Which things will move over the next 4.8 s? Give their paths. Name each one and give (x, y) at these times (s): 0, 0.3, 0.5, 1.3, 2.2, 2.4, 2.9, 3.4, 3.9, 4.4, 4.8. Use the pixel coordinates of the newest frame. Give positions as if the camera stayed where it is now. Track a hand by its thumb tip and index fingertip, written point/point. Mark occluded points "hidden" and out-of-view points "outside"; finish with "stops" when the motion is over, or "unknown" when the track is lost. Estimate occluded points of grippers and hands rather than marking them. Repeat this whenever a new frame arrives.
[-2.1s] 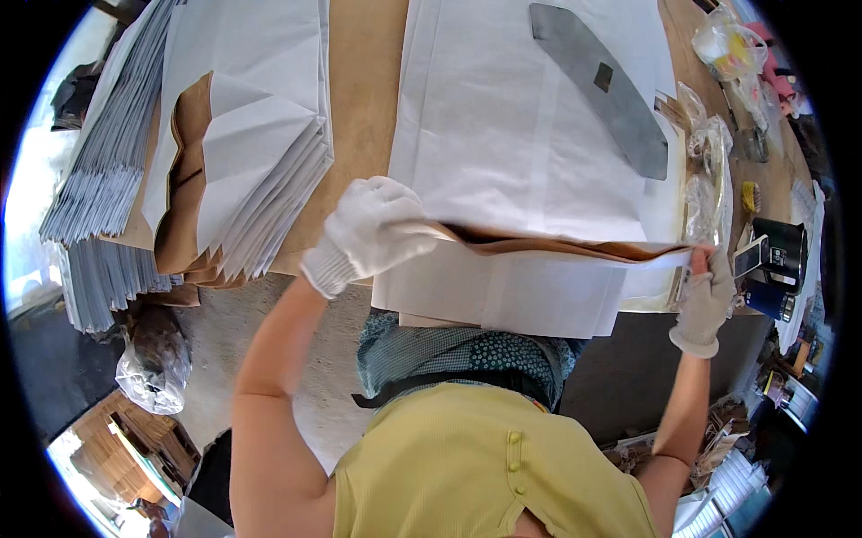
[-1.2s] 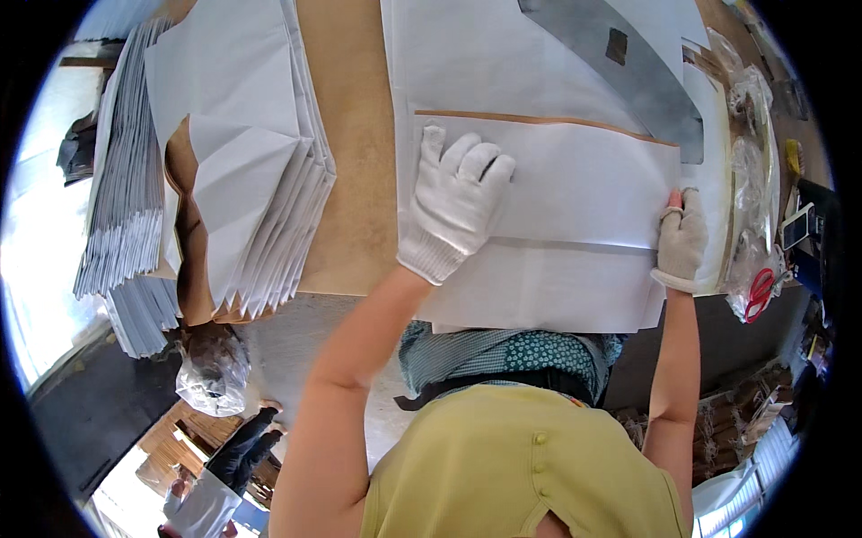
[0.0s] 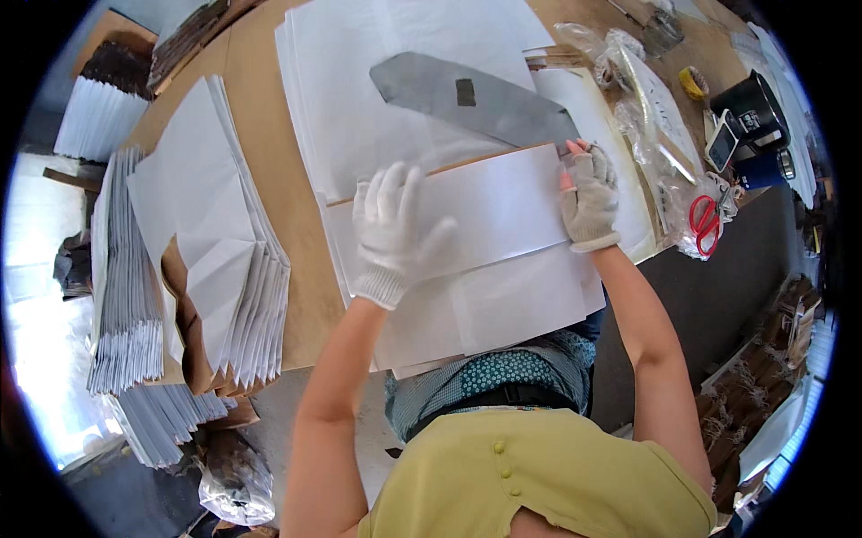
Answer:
white paper sack with brown lining: (431, 141) (426, 161) (442, 146) (466, 127) (453, 175) (443, 197) (458, 188) (472, 190) (461, 201) (456, 234) (450, 216)
flat plastic-wrapped white packet: (657, 114) (657, 114) (657, 114) (605, 38) (579, 33) stops
left hand: (445, 222)/(419, 174) (437, 230)/(427, 179) (431, 197)/(421, 152) (420, 254)/(421, 208) (451, 308)/(458, 288) (477, 360)/(461, 354) (471, 326)/(474, 310) (534, 266)/(533, 249) (498, 206)/(495, 214) (491, 199)/(473, 198) (488, 196)/(464, 187)
right hand: (567, 173)/(573, 143) (536, 182)/(534, 163) (518, 194)/(513, 169) (578, 53)/(587, 45) (547, 236)/(540, 225) (539, 226)/(528, 217) (581, 240)/(576, 237) (580, 253)/(580, 228) (537, 288)/(548, 233) (530, 285)/(527, 240) (515, 278)/(510, 231)

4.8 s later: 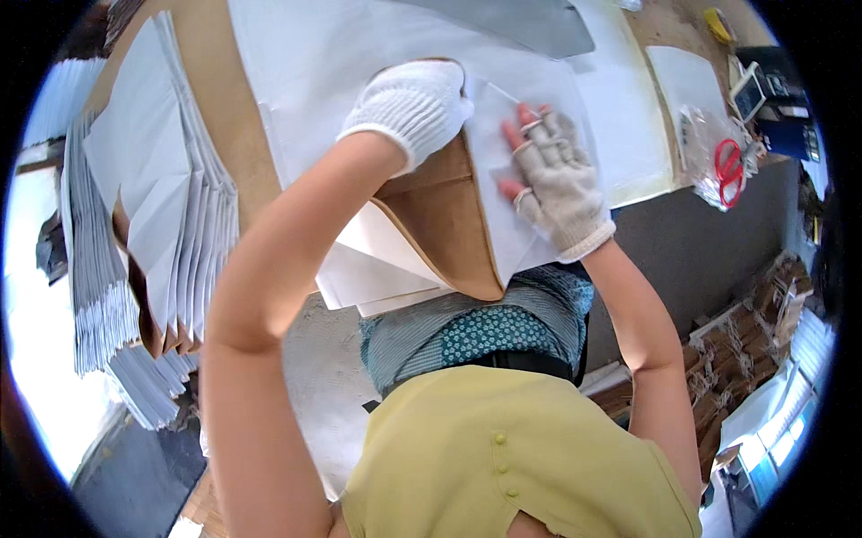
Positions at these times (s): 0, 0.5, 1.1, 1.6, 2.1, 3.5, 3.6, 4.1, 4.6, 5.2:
white paper sack with brown lining: (424, 121) (413, 133) (379, 119) (356, 89) (359, 65) (404, 117) (409, 116) (405, 127) (405, 104) (398, 110)
gray metal template plate: (519, 20) (519, 20) (519, 20) (519, 20) (519, 20) (437, 188) (436, 186) (431, 188) (458, 17) (458, 17)
left hand: (473, 96)/(442, 86) (344, 179)/(333, 134) (444, 142)/(400, 87) (467, 153)/(422, 93) (449, 167)/(403, 112) (362, 255)/(358, 236) (386, 253)/(384, 235) (404, 249)/(396, 237) (399, 167)/(380, 130) (431, 229)/(441, 210)
right hand: (506, 199)/(501, 142) (464, 129)/(453, 71) (474, 275)/(453, 262) (344, 204)/(335, 200) (326, 159)/(318, 143) (562, 141)/(562, 119) (553, 133)/(549, 111) (560, 208)/(549, 174) (544, 176)/(524, 92) (525, 180)/(500, 143)

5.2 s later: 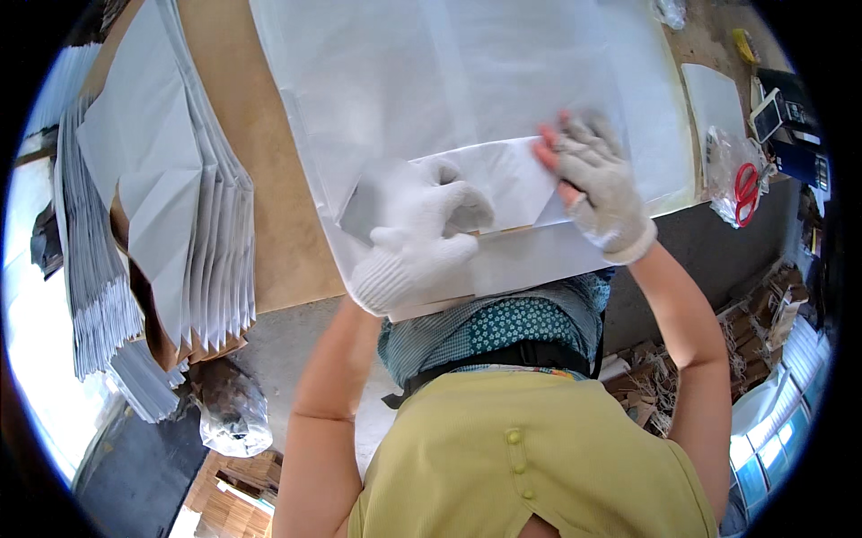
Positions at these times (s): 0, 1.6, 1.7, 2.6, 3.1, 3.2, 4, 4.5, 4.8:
white paper sack with brown lining: (444, 108) (135, 138) (135, 144) (127, 194) stops
white paper sack with brown lining: hidden (441, 49) (441, 49) (465, 93) (462, 80) (464, 81) outside (454, 78) (452, 78)
left hand: (463, 230)/(473, 210) (83, 300)/(91, 288) (84, 300)/(93, 287) (341, 234)/(341, 213) (380, 211)/(319, 200) (378, 215)/(316, 204) (400, 239)/(361, 196) (348, 228)/(347, 203) (352, 220)/(343, 210)
right hand: (556, 184)/(535, 145) (647, 66)/(648, 38) (645, 72)/(646, 42) (685, 152)/(677, 140) (640, 120)/(629, 124) (641, 121)/(629, 124) unknown

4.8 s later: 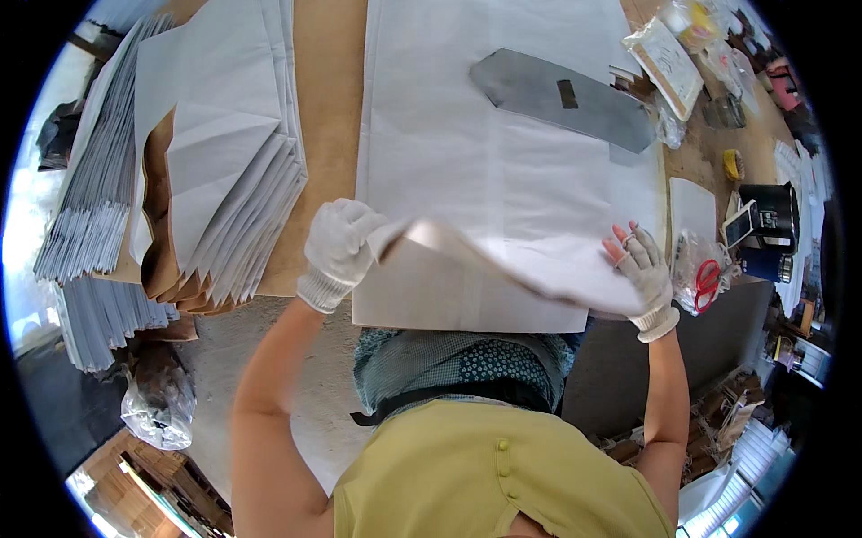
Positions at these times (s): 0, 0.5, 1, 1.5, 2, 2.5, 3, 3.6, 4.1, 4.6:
white paper sack with brown lining: (492, 155) (485, 147) (483, 152) (480, 156) (485, 147) (473, 149) (484, 114) (471, 157) (473, 156) (467, 159)
left hand: (384, 238)/(380, 227) (383, 204)/(366, 220) (406, 180)/(396, 161) (451, 202)/(441, 169) (449, 201)/(437, 166) (448, 195)/(434, 161) (471, 206)/(502, 166) (477, 346)/(466, 339) (522, 262)/(508, 247) (536, 263)/(545, 236)
right hand: (618, 265)/(608, 242) (638, 232)/(629, 219) (602, 191)/(602, 200) (605, 185)/(605, 193) (430, 188)/(442, 146) (600, 186)/(614, 158) (619, 187)/(620, 178) (581, 214)/(585, 201) (616, 219)/(609, 203) (589, 255)/(593, 227)

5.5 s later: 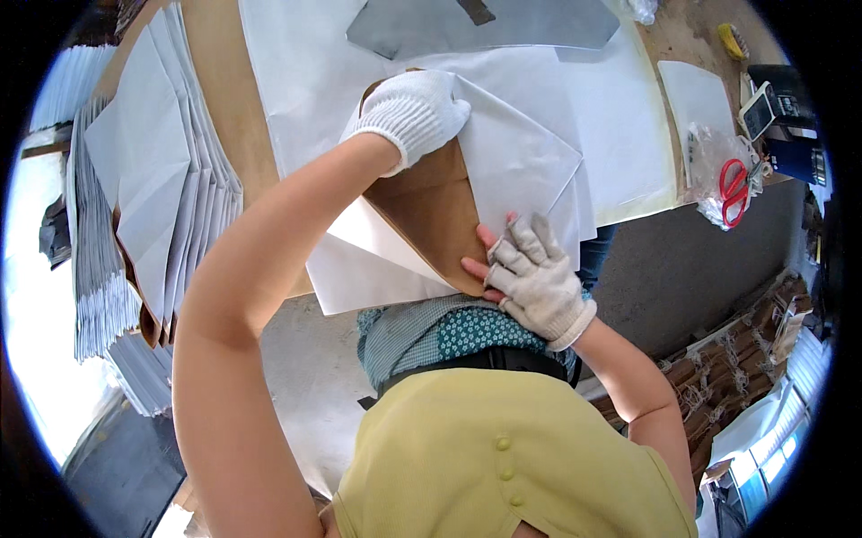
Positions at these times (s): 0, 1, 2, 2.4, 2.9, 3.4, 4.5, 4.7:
white paper sack with brown lining: (424, 128) (415, 128) (413, 136) (414, 102) (408, 66) (407, 105) (415, 137) (414, 142)
gray metal template plate: (478, 19) (478, 19) (478, 19) (478, 19) (483, 17) (494, 165) (429, 188) (432, 191)
left hand: (462, 102)/(434, 103) (252, 165)/(305, 138) (408, 155)/(367, 104) (419, 187)/(372, 131) (407, 197)/(363, 145) (355, 244)/(326, 206) (387, 252)/(385, 243) (391, 252)/(386, 240)
right hand: (492, 292)/(471, 259) (370, 204)/(361, 183) (458, 296)/(422, 285) (485, 183)/(477, 113) (571, 45)/(599, 17) (631, 144)/(623, 121) (548, 167)/(539, 133) (554, 211)/(545, 177)

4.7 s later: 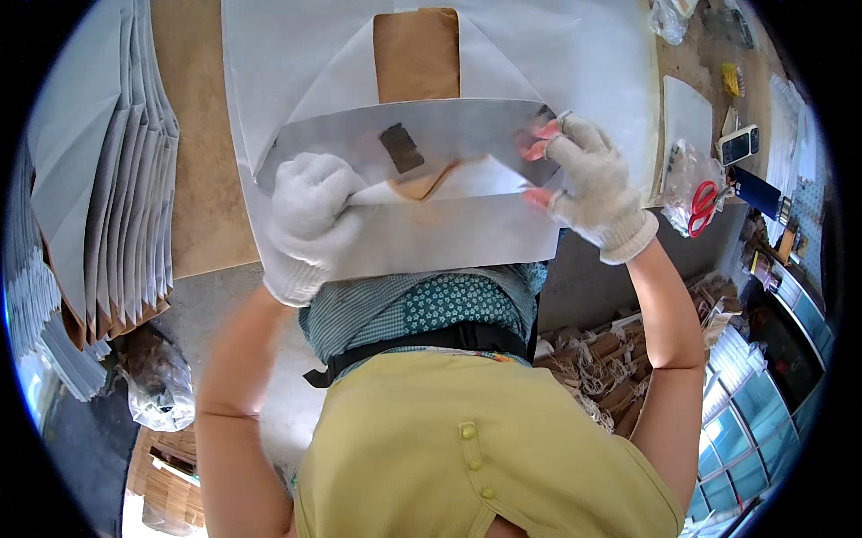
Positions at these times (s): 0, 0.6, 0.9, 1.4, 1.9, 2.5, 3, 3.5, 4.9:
white paper sack with brown lining: (404, 87) (402, 70) (397, 79) (399, 10) outside outside (120, 82) (71, 129) (71, 129)
white paper sack with brown lining: hidden hidden hidden hidden hidden (499, 144) (499, 144) (416, 38) (424, 32)
gray metal template plate: (407, 145) (519, 143) (519, 143) (519, 143) (410, 136) (491, 21) outside stops
left hand: (359, 211)/(356, 198) (367, 122)/(363, 99) (367, 147)/(386, 132) (350, 152)/(332, 108) (265, 176)/(255, 140) (94, 177)/(96, 166) (46, 243)/(57, 239) (244, 223)/(254, 193) (366, 110)/(337, 74)
right hand: (541, 189)/(542, 154) (532, 147)/(525, 64) (518, 161)/(509, 103) (429, 145)/(415, 104) (535, 120)/(538, 92) (616, 66)/(612, 51) (605, 133)/(626, 90) (568, 247)/(568, 233) (545, 51)/(569, 18)

